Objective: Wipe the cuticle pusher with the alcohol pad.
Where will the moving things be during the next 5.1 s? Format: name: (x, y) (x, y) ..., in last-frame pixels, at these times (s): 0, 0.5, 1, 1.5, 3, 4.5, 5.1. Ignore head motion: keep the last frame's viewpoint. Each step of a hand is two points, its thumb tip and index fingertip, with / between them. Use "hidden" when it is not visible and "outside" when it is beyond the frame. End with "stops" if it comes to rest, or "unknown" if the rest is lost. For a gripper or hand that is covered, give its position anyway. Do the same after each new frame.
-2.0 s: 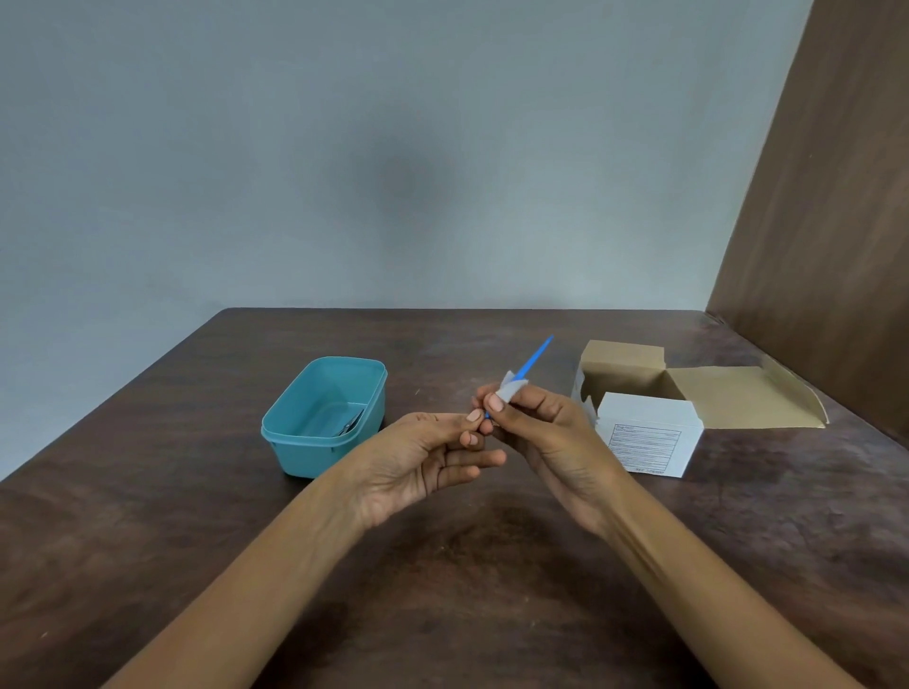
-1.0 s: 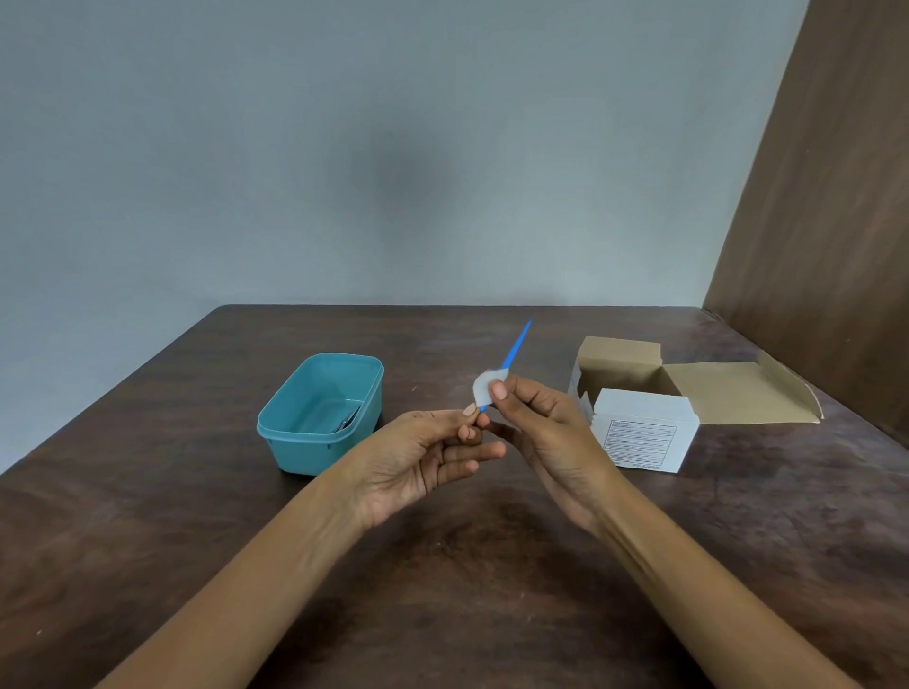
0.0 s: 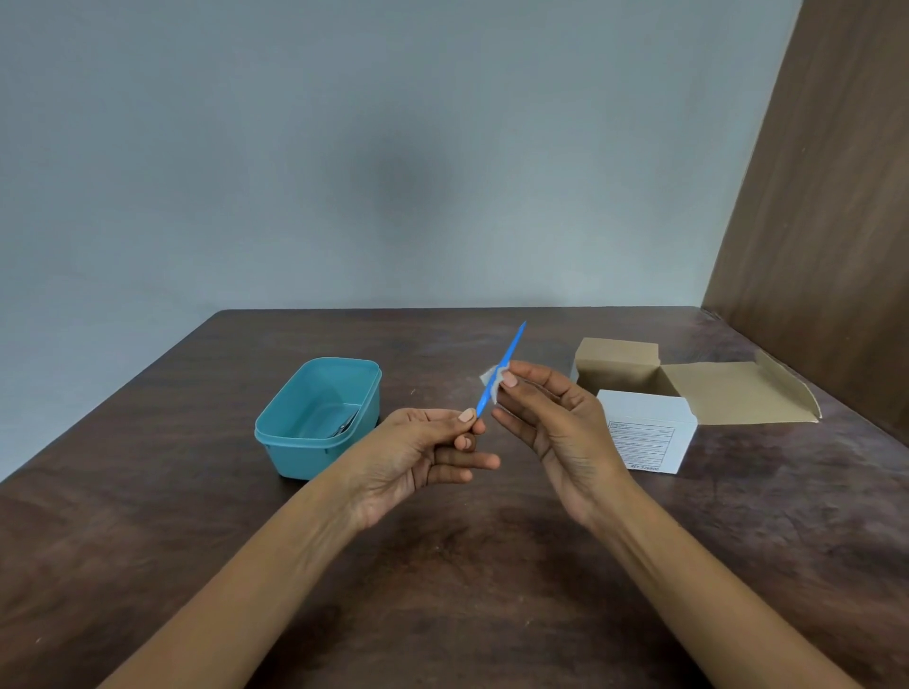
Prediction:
blue cuticle pusher: (500, 369) (497, 387) (465, 429) (479, 439) (438, 395) (430, 367) (421, 365)
white alcohol pad: (491, 379) (490, 398) (467, 436) (466, 429) (470, 434) (475, 404) (505, 371)
left hand: (479, 415)/(492, 430) (468, 400)/(483, 395) (451, 387)/(460, 393) (460, 395)/(472, 395) (454, 389)/(458, 383) (448, 379)/(451, 362) (438, 375)/(445, 358)
right hand: (507, 384)/(502, 367) (488, 393)/(490, 382) (459, 440)/(462, 430) (463, 431)/(456, 426) (472, 438)/(471, 428) (478, 408)/(476, 403) (512, 377)/(506, 368)

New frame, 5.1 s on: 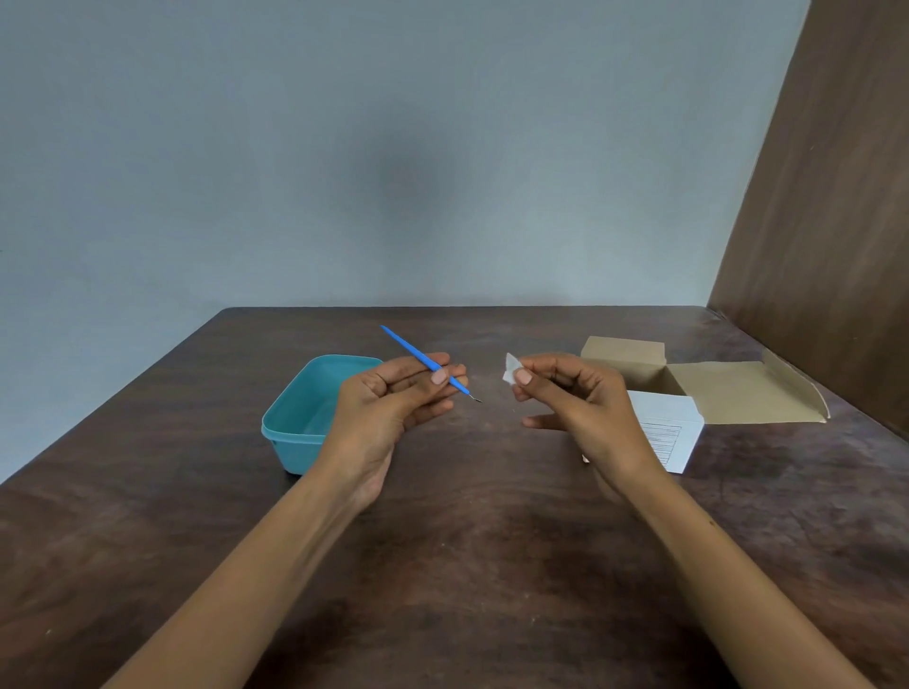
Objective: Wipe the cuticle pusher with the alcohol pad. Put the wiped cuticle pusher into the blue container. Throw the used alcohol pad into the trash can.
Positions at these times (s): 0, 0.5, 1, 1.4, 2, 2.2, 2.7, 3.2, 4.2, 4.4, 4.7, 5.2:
blue cuticle pusher: (428, 362) (433, 366) (444, 368) (444, 371) (446, 366) (439, 361) (374, 334) (333, 380) (330, 424) (330, 424) (330, 424) hidden
white alcohol pad: (511, 369) (479, 412) (480, 423) (478, 434) (486, 426) (491, 423) (470, 421) (466, 426) (490, 404) (494, 408) (515, 437) outside
left hand: (445, 372)/(451, 356) (451, 381)/(456, 364) (459, 385)/(468, 366) (461, 392)/(466, 370) (458, 387)/(468, 367) (452, 381)/(461, 361) (387, 354)/(385, 333) (337, 392)/(330, 376) (436, 378)/(442, 368) (448, 391)/(453, 388) (452, 426)/(460, 431) outside
right hand: (519, 375)/(513, 366) (493, 406)/(477, 400) (489, 420)/(481, 411) (489, 427)/(479, 427) (483, 433)/(467, 429) (493, 433)/(472, 428) (481, 419)/(480, 414) (477, 422)/(475, 416) (503, 400)/(503, 400) (508, 403)/(506, 404) (531, 431)/(529, 431) outside

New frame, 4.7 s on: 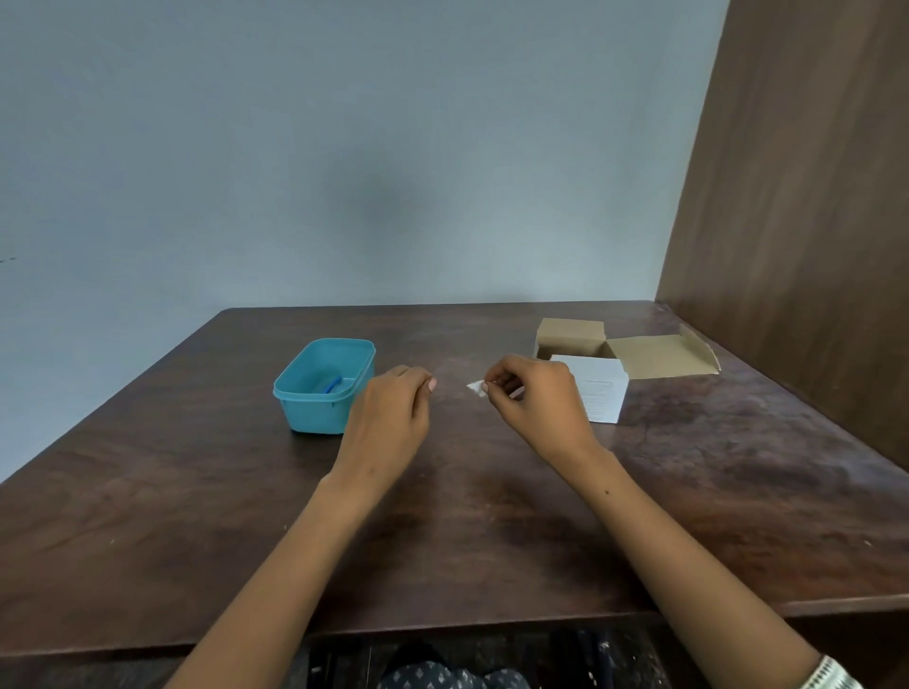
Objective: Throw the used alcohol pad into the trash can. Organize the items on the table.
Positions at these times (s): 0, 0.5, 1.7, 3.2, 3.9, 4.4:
white alcohol pad: (477, 388) (760, 686) hidden hidden hidden hidden
open white cardboard box: (581, 372) (581, 372) (581, 372) (581, 372) (577, 368) (523, 385)
left hand: (427, 378)/(434, 384) (707, 639)/(713, 631) outside (340, 408)/(349, 361) (378, 424)/(391, 396) (375, 429)/(387, 394)
right hand: (489, 383)/(488, 384) (781, 687)/(777, 682) outside (470, 435)/(471, 422) (553, 404)/(548, 354) (510, 405)/(496, 387)

